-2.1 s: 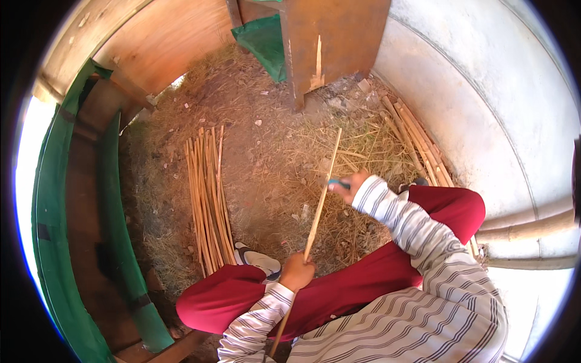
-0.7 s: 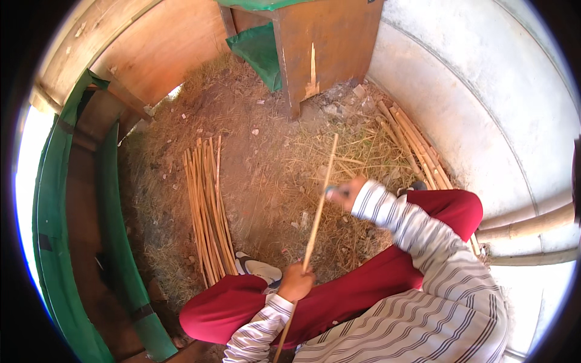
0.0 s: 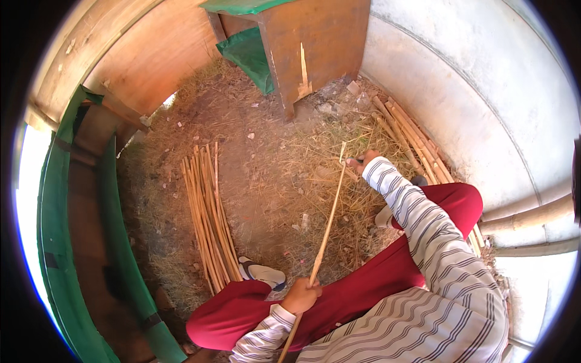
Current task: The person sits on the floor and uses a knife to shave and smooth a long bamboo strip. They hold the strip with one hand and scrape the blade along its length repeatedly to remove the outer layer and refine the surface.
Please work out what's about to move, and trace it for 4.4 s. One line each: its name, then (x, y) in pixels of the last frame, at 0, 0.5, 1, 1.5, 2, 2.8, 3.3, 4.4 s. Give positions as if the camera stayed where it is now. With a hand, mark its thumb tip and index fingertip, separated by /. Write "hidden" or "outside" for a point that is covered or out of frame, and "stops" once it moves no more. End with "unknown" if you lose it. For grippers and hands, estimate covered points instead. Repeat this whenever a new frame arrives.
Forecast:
long bamboo strip: (319, 260) (310, 248) (312, 239) (319, 247) (314, 259) (306, 234) (303, 239) (312, 247)
knife with blue handle: (351, 162) (356, 182) (322, 226) (339, 184) (338, 177) (321, 219) (316, 219) (336, 170)
left hand: (318, 292)/(312, 295) (315, 276)/(314, 279) (314, 264)/(312, 266) (319, 276)/(315, 280) (317, 288)/(313, 291) (300, 247)/(308, 267) (311, 249)/(307, 260) (316, 266)/(310, 276)
right hand: (353, 159)/(365, 160) (353, 185)/(369, 186) (325, 230)/(332, 227) (333, 196)/(339, 196) (341, 172)/(351, 174) (322, 226)/(326, 222) (319, 222)/(326, 218) (334, 178)/(345, 175)

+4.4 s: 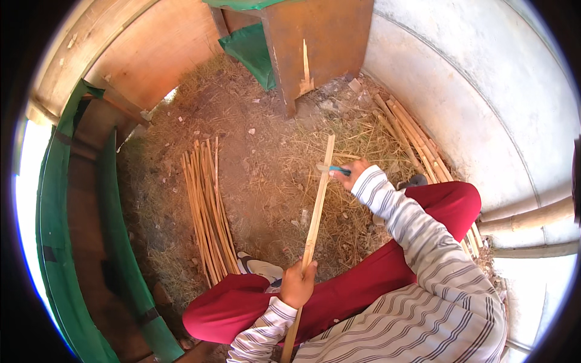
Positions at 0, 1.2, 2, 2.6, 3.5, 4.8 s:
long bamboo strip: (310, 245) (309, 256) (306, 225) (310, 234) (318, 246) (313, 242)
knife with blue handle: (334, 169) (379, 153) (328, 204) (321, 209) (332, 184) (361, 152)
left hand: (314, 264)/(308, 274) (308, 275)/(304, 288) (313, 232)/(309, 248) (323, 260)/(316, 259) (324, 268)/(317, 268) (324, 269)/(311, 266)
right hand: (332, 177)/(343, 175) (363, 152)/(375, 159) (335, 209)/(339, 205) (336, 209)/(340, 205) (340, 193)/(344, 192) (363, 171)/(371, 169)

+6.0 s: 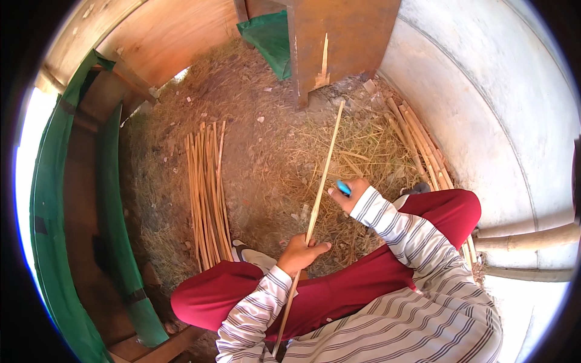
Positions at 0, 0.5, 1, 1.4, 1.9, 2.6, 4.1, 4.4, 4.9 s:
long bamboo strip: (312, 221) (313, 226) (318, 230) (321, 245) (313, 259) (310, 225) (315, 238) (320, 247) (309, 249)
knife with blue handle: (342, 186) (326, 207) (332, 190) (345, 172) (383, 154) (330, 200) (329, 185) (343, 168) (388, 142)
left hand: (330, 243)/(312, 250) (327, 251)/(313, 248) (325, 262)/(317, 257) (325, 280)/(317, 275) (316, 297)/(306, 288) (315, 252)/(308, 252) (318, 264)/(313, 259) (318, 277)/(314, 272) (309, 278)/(303, 278)
right hand: (332, 192)/(342, 197) (336, 216)/(342, 210) (342, 199)/(346, 191) (353, 179)/(358, 175) (380, 164)/(383, 162) (337, 207)/(344, 206) (337, 190)/(342, 186) (353, 174)/(356, 173) (395, 156)/(397, 153)

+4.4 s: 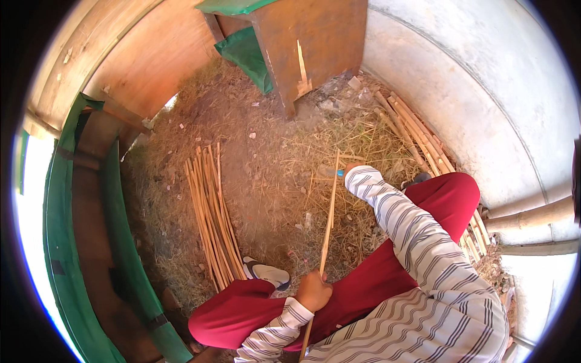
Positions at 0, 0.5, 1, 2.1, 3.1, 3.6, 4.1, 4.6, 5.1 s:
long bamboo strip: (324, 255) (313, 258) (310, 243) (316, 247) (323, 262) (305, 246) (317, 241) (322, 241) (324, 240)
knife with blue handle: (339, 172) (381, 139) (331, 212) (324, 199) (377, 147) (356, 146) (354, 167) stops
left hand: (325, 284)/(322, 280) (316, 287)/(311, 288) (316, 270)/(311, 270) (323, 273)/(318, 269) (322, 298)/(315, 294) (319, 284)/(303, 275) (327, 284)/(310, 276) (331, 279)/(315, 274) (332, 275)/(319, 272)
right hand: (349, 177)/(353, 175) (390, 152)/(392, 147) (337, 216)/(347, 215) (337, 204)/(341, 198) (380, 156)/(380, 150) (356, 159)/(371, 158) (333, 175)/(339, 183) (331, 175)/(342, 181) (334, 173)/(345, 178)

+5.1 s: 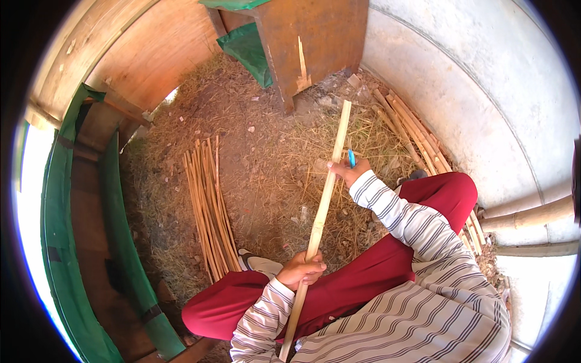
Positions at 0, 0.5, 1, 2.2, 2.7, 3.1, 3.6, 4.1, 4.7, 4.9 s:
long bamboo strip: (318, 231) (321, 231) (310, 229) (315, 241) (322, 250) (300, 239) (309, 218) (302, 220) (305, 224) (307, 226)
knife with blue handle: (351, 156) (347, 154) (339, 167) (328, 178) (350, 153) (347, 143) (338, 166) (326, 188) (318, 201) (318, 200)
left hand: (325, 266)/(312, 263) (330, 266)/(320, 263) (323, 248)/(313, 258) (327, 265)/(317, 260) (331, 288)/(319, 280) (317, 272)/(302, 265) (320, 249)/(307, 247) (316, 234)/(308, 245) (317, 243)/(308, 242) (317, 247)/(309, 244)
right hand: (329, 165)/(340, 171) (331, 164)/(333, 168) (330, 178)/(332, 181) (334, 182)/(340, 181) (363, 158)/(367, 154) (343, 153)/(355, 158) (317, 180)/(322, 187) (326, 193)/(337, 192) (329, 207)/(334, 202) (330, 205)/(334, 198)

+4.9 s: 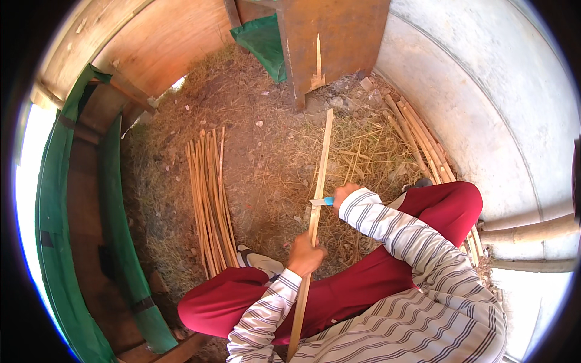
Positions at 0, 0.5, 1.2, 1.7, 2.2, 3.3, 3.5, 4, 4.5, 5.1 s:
long bamboo strip: (313, 227) (321, 234) (326, 251) (306, 230) (315, 228) (333, 247) (327, 236) (316, 234) (333, 248) (317, 233)
knife with blue handle: (326, 201) (337, 181) (356, 152) (379, 135) (331, 207) (352, 168) (357, 158) (326, 216) (357, 165) (330, 211)
left hand: (322, 249)/(314, 245) (328, 260)/(321, 257) (330, 288)/(321, 284) (316, 274)/(304, 269) (325, 258)/(309, 257) (333, 275)/(325, 272) (331, 270)/(322, 267) (324, 255)/(318, 254) (334, 275)/(324, 273) (323, 250)/(313, 247)
right hand: (338, 207)/(341, 201) (345, 188)/(349, 183) (363, 159)/(367, 158) (387, 146)/(388, 142) (334, 211)/(346, 211) (358, 185)/(363, 179) (363, 171)/(368, 166) (338, 224)/(343, 219) (361, 176)/(365, 173) (341, 220)/(346, 211)

